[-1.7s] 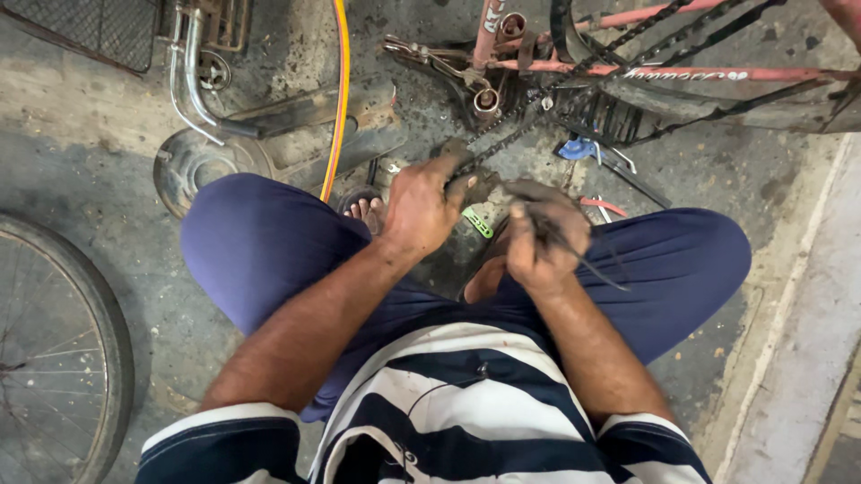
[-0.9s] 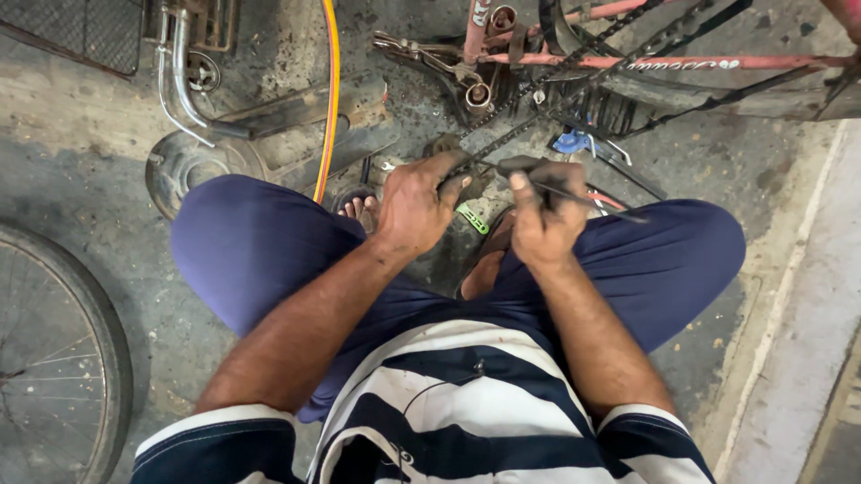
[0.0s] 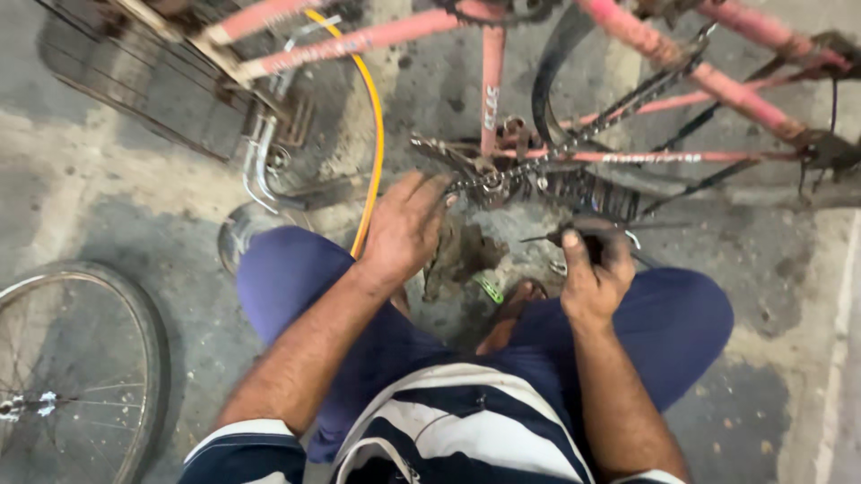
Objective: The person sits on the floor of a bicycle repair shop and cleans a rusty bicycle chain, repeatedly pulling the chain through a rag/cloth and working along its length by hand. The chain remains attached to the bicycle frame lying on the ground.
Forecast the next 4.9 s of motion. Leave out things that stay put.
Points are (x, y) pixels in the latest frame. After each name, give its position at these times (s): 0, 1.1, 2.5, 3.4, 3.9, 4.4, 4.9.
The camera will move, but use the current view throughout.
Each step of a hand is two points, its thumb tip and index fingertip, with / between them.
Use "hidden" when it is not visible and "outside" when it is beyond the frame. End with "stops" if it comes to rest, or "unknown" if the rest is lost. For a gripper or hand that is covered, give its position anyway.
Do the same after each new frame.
dark bicycle chain: (552, 152) (538, 148) (549, 157) (542, 163) (539, 162) (535, 163) (548, 171)
bent metal wire tool: (605, 229) (538, 219) (478, 216) (470, 237) (484, 237) (498, 236) (512, 236)
left hand: (443, 206)/(447, 178) (436, 193)/(434, 179) (444, 209)/(443, 192) (444, 212)/(444, 194) (442, 209)/(439, 201) (444, 215)/(445, 203) (461, 223)/(462, 206)
right hand: (570, 234)/(578, 228) (523, 238)/(514, 218) (469, 210)/(463, 190) (459, 216)/(458, 198) (445, 218)/(443, 202) (450, 206)/(452, 191) (488, 229)/(478, 210)

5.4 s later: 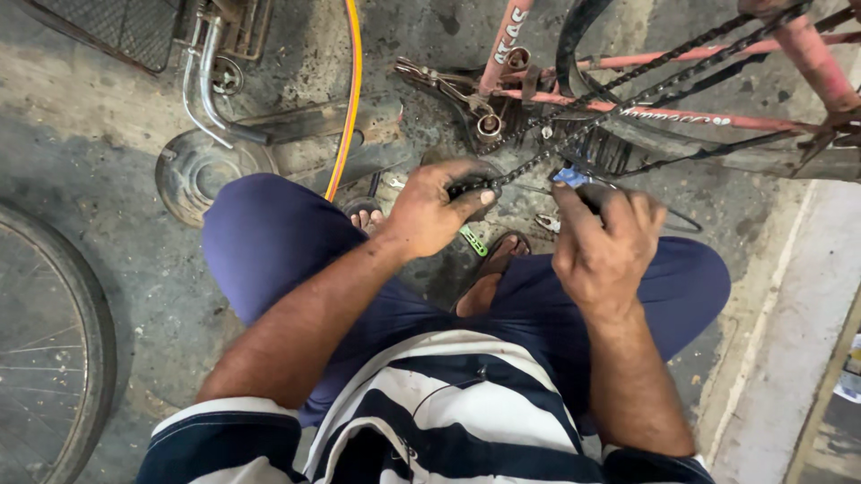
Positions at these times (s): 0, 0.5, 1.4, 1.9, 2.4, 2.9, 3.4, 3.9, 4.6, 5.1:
dark bicycle chain: (572, 137) (571, 143) (574, 144) (572, 146) (576, 146) (573, 151) (567, 159) (541, 138) (562, 141) (548, 163)
bent metal wire tool: (659, 211) (665, 189) (645, 197) (652, 218) (659, 211) (657, 206) (631, 218) (627, 215) (617, 237) (615, 244)
left hand: (491, 198)/(490, 174) (491, 205)/(496, 188) (487, 204)/(491, 185) (485, 207)/(488, 190) (488, 211)/(490, 192) (485, 212)/(488, 191) (486, 208)/(494, 190) (485, 202)/(484, 170) (469, 207)/(462, 176) (463, 219)/(469, 151)
right hand: (569, 213)/(558, 187) (555, 225)/(542, 190) (566, 212)/(550, 188) (563, 217)/(550, 191) (559, 227)/(550, 199) (539, 236)/(534, 199) (579, 237)/(557, 220) (541, 216)/(527, 195) (541, 220)/(535, 199) (528, 237)/(521, 203)

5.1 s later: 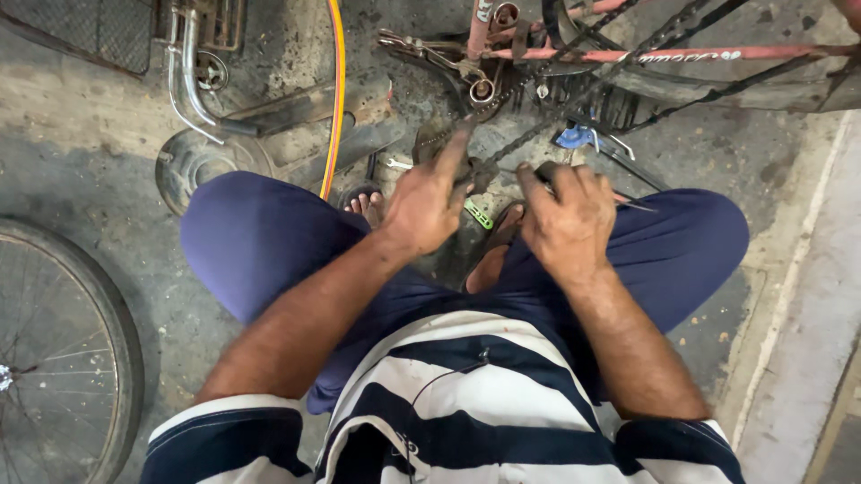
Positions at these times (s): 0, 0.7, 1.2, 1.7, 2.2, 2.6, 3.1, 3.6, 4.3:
dark bicycle chain: (545, 124) (552, 135) (555, 131) (556, 126) (562, 124) (558, 133) (556, 136) (556, 133) (578, 146)
bent metal wire tool: (622, 202) (640, 189) (662, 197) (638, 217) (608, 258) (627, 240) (624, 228) (620, 237) (627, 224)
left hand: (462, 191)/(461, 120) (488, 201)/(491, 130) (503, 208)/(489, 138) (510, 207)/(493, 132) (470, 209)/(486, 131) (515, 208)/(494, 132) (511, 209)/(498, 137) (512, 210)/(499, 138) (477, 203)/(480, 127)
right hand: (530, 203)/(518, 169) (543, 214)/(533, 177) (564, 182)/(570, 145) (537, 215)/(532, 173) (591, 218)/(605, 173) (565, 202)/(543, 193) (555, 186)/(542, 191) (552, 196)/(539, 188) (565, 184)/(537, 191)

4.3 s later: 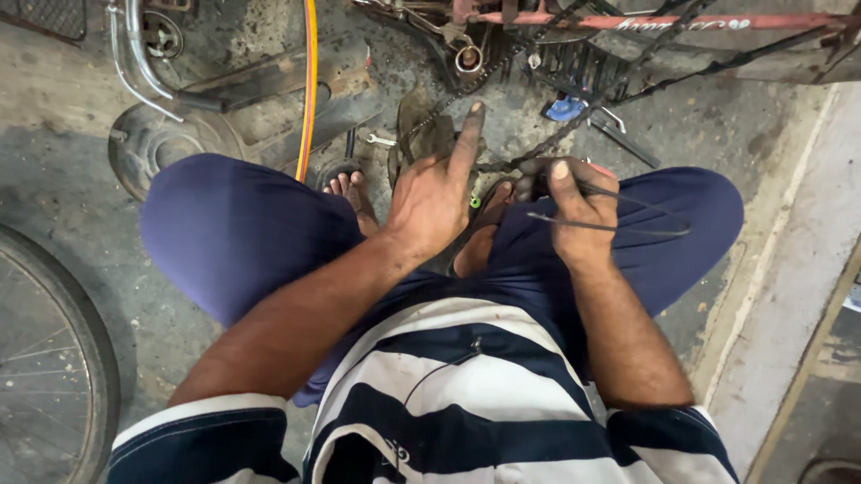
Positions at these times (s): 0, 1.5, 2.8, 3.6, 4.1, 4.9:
dark bicycle chain: (572, 124) (534, 94) (545, 91) (542, 89) (548, 102) (556, 113)
bent metal wire tool: (622, 208) (615, 172) (598, 218) (566, 258) (590, 249) (570, 249)
left hand: (465, 184)/(468, 103) (459, 166)/(442, 98) (465, 172)/(453, 113) (468, 168)/(462, 157) (484, 175)/(480, 160) (492, 183)/(488, 172)
right hand: (558, 165)/(528, 172) (553, 153)/(523, 157) (536, 168)/(516, 169) (519, 203)/(521, 197) (538, 189)/(537, 186) (529, 195)/(535, 194)

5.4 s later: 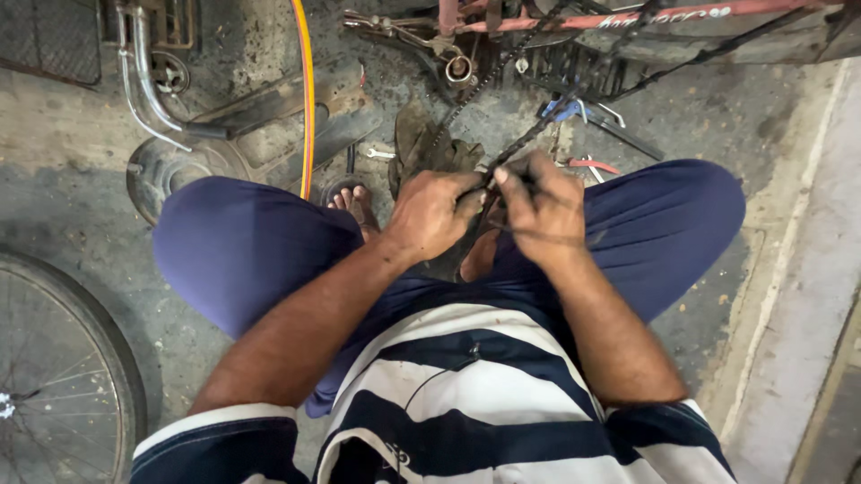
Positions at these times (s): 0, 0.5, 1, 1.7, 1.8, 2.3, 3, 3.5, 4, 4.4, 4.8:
dark bicycle chain: (549, 117) (530, 86) (532, 84) (539, 90) (538, 92) (541, 104) (547, 110) (531, 89) (529, 97) (548, 102) (519, 97)
bent metal wire tool: (545, 231) (614, 234) (596, 217) (574, 177) (578, 187) (580, 208) (557, 239) (602, 228) (576, 223) (570, 164) (698, 136)
left hand: (481, 198)/(482, 187) (470, 180)/(456, 144) (466, 175)/(451, 133) (473, 182)/(460, 165) (477, 173)/(465, 167) (471, 175)/(469, 164) (473, 200)/(473, 180) (463, 180)/(461, 162) (457, 186)/(457, 166) (464, 189)/(473, 164) (450, 173)/(456, 151)
right hand: (502, 175)/(516, 181) (551, 185)/(552, 170) (530, 175)/(527, 167) (515, 156)/(514, 154) (515, 167)/(514, 163) (519, 175)/(516, 169) (530, 196)/(524, 184) (555, 178)/(550, 167) (528, 184)/(525, 171) (523, 159)/(521, 158) (606, 153)/(593, 157)

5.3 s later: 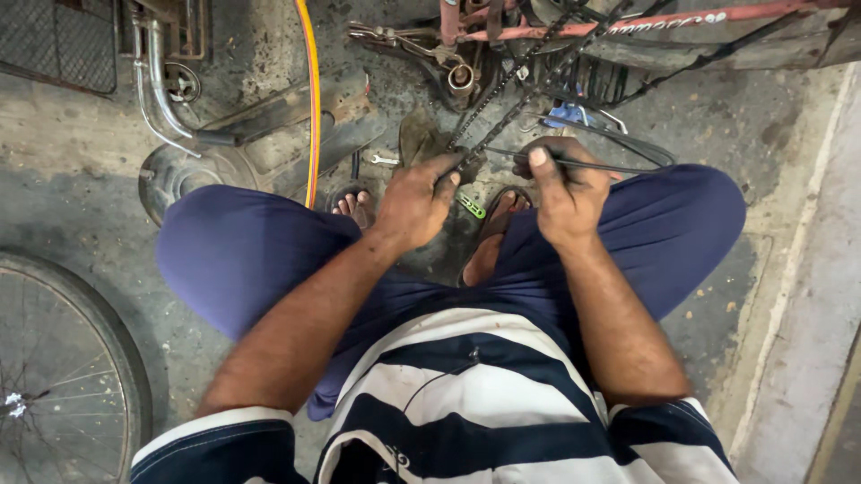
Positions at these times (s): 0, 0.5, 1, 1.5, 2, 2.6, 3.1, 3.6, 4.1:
dark bicycle chain: (522, 102) (525, 106) (531, 102) (532, 107) (537, 113) (532, 109) (536, 114) (529, 106) (522, 105)
bent metal wire tool: (605, 164) (586, 189) (585, 219) (551, 214) (606, 190) (590, 226) (556, 219) (514, 252) (594, 216)
left hand: (457, 176)/(461, 154) (452, 169)/(456, 149) (460, 175)/(463, 153) (461, 186)/(467, 163) (475, 172)/(470, 167) (471, 175)/(468, 167) (471, 180)/(465, 174) (473, 177)/(465, 176) (468, 174)/(466, 161)
right hand: (536, 152)/(531, 152) (547, 182)/(533, 194) (529, 179)/(526, 170) (515, 179)/(514, 172) (541, 164)/(537, 160) (530, 181)/(525, 177) (515, 185)/(518, 178) (494, 204)/(495, 191) (534, 183)/(527, 179)

